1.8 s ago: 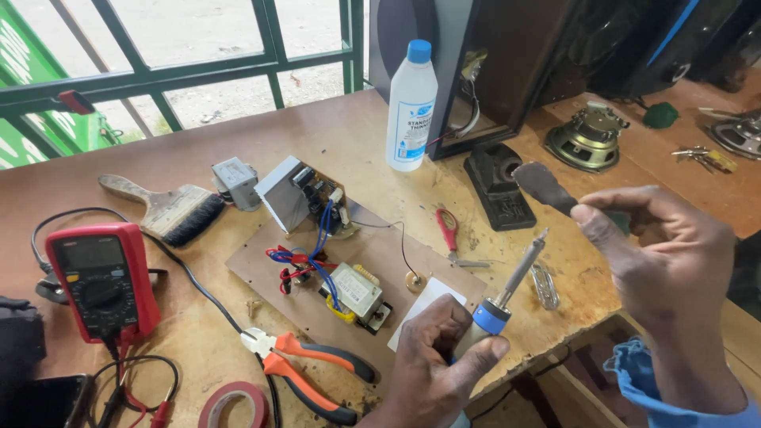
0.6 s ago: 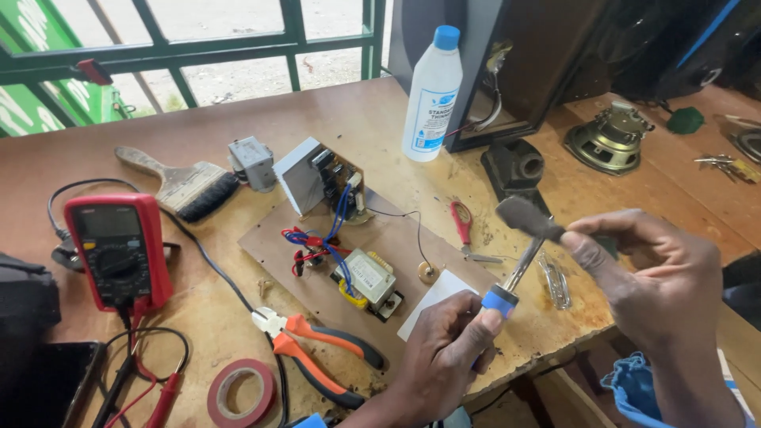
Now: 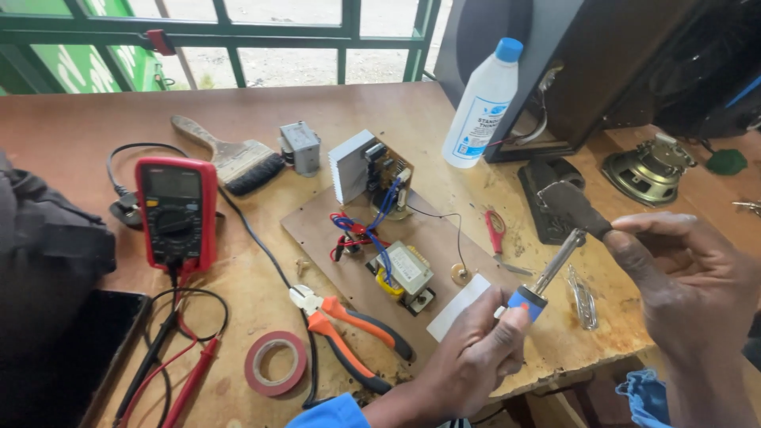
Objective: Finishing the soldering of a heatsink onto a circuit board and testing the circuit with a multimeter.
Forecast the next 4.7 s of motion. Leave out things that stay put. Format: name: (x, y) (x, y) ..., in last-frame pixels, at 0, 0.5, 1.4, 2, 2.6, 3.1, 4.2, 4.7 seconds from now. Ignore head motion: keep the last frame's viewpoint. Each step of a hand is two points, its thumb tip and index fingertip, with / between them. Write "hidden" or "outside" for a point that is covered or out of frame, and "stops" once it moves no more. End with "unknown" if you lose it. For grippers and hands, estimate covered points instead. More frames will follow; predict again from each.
blue and grey soldering iron: (524, 306) (492, 325) (478, 340) (482, 340) (482, 338) (488, 340) (484, 342) (482, 350)
dark flat scraper blade: (575, 209) (529, 211) (508, 227) (522, 210) (512, 226) (559, 197) (502, 230) (571, 229)
left hand: (522, 308)/(525, 330) (477, 319)/(501, 365) (455, 331)/(499, 377) (459, 328)/(496, 378) (461, 326)/(495, 380) (467, 328)/(497, 378) (467, 331)/(488, 375) (460, 331)/(494, 383)
right hand: (611, 233)/(622, 224) (562, 237)/(576, 222) (547, 245)/(556, 228) (559, 228)/(568, 215) (546, 239)/(550, 237) (609, 222)/(607, 210) (545, 261)/(544, 249) (607, 259)/(611, 245)

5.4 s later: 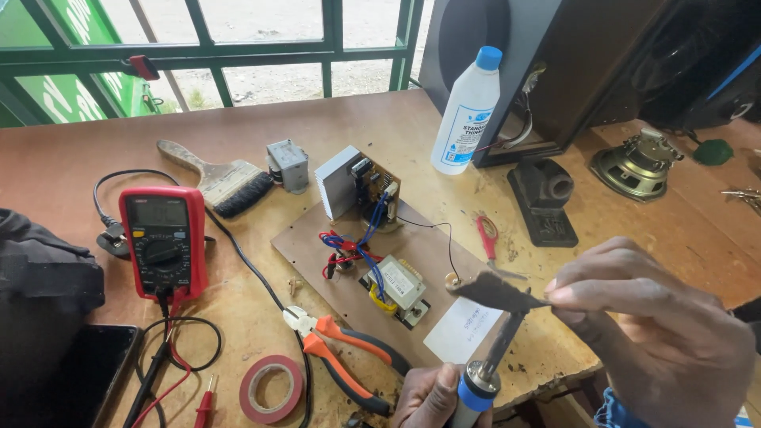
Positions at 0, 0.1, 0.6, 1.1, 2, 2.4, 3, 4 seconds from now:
blue and grey soldering iron: (477, 389) (475, 387) (470, 381) (464, 372) (466, 363) (466, 360) (466, 360) (487, 363)
dark flat scraper blade: (497, 294) (526, 297) (496, 297) (475, 280) (485, 254) (515, 223) (475, 249) (534, 230)
left hand: (460, 359)/(493, 409) (453, 356)/(489, 407) (450, 353)/(487, 407) (442, 346)/(480, 408) (446, 338)/(480, 405) (447, 340)/(483, 400) (448, 335)/(483, 393) (486, 372)/(474, 379)
right hand: (560, 306)/(559, 294) (560, 296)/(560, 287) (560, 312)/(549, 299) (531, 298)/(525, 285) (541, 273)/(537, 259) (553, 247)/(552, 234) (525, 266)/(517, 253) (590, 261)/(582, 251)

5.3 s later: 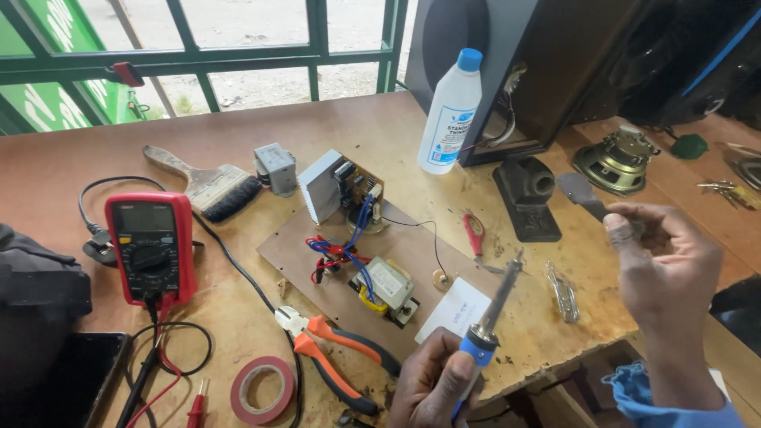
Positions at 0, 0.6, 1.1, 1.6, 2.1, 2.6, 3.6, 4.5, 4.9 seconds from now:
blue and grey soldering iron: (478, 346) (535, 296) (575, 269) (591, 233) (576, 217) (565, 212) (557, 209) (570, 208) hidden
dark flat scraper blade: (584, 196) (584, 237) (584, 237) (584, 237) (584, 237) hidden hidden hidden hidden
left hand: (470, 347)/(477, 367) (545, 321)/(541, 322) (589, 315)/(581, 282) (606, 292)/(596, 256) (544, 289)/(529, 257) (543, 298)/(527, 259) (539, 299)/(526, 257) (544, 303)/(528, 254) (545, 293)/(535, 243)
right hand: (612, 218)/(613, 210) (603, 282)/(604, 269) (582, 332)/(580, 291) (606, 264)/(616, 243) (584, 241)/(593, 222) (570, 235)/(577, 215) (537, 239)/(576, 207) (534, 232)/(568, 248) unknown

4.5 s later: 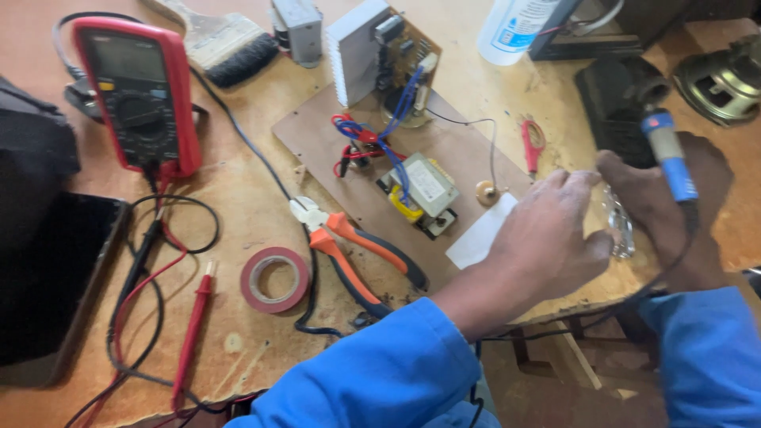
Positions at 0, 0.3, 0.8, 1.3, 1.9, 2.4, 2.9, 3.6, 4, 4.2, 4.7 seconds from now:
blue and grey soldering iron: (660, 127) hidden hidden hidden hidden hidden hidden hidden (625, 125) stops
orange-handled cutting pliers: (339, 240) (339, 240) (339, 240) (355, 238) outside outside stops
roll of red tape: (275, 279) (275, 279) (275, 279) (275, 279) (275, 279) (266, 281) (257, 284) (269, 217) (222, 121) (220, 129) (215, 151)
red multimeter probe: (194, 331) (194, 331) (194, 331) (194, 331) (194, 331) (192, 348) (307, 315) (352, 255) (273, 179) (259, 229) (496, 149)
black multimeter probe: (139, 264) (139, 264) (139, 264) (139, 264) (139, 264) (139, 264) (124, 226) outside (90, 207) (82, 196) (182, 192)
left hand: (606, 235)/(595, 175) (615, 224)/(615, 162) (428, 218)/(465, 174) (132, 277)/(140, 225) unknown

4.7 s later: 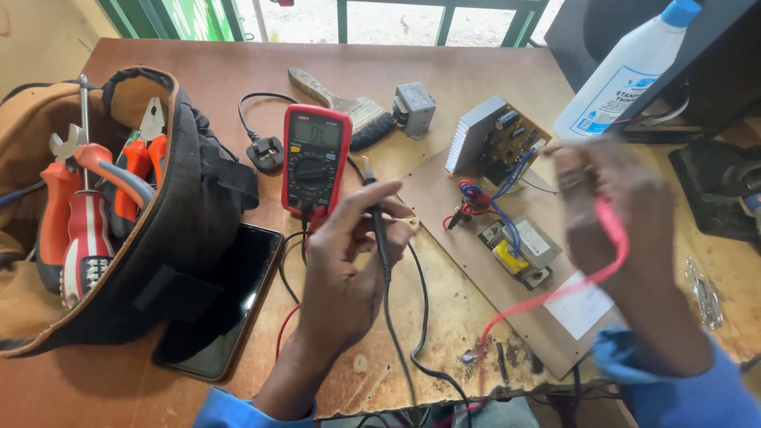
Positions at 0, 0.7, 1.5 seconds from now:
roll of red tape: (364, 200) (359, 225) hidden
red multimeter probe: (604, 214) (573, 161) (734, 107)
black multimeter probe: (379, 228) (441, 240) (404, 99)
panel with circuit board, heatsink and transformer: (521, 231) (520, 235) (609, 197)
left hand: (408, 225)/(404, 189) (461, 245)/(463, 212) (421, 122)/(417, 87)
right hand: (566, 152)/(546, 155) (538, 178)/(565, 194) (656, 100)/(664, 130)

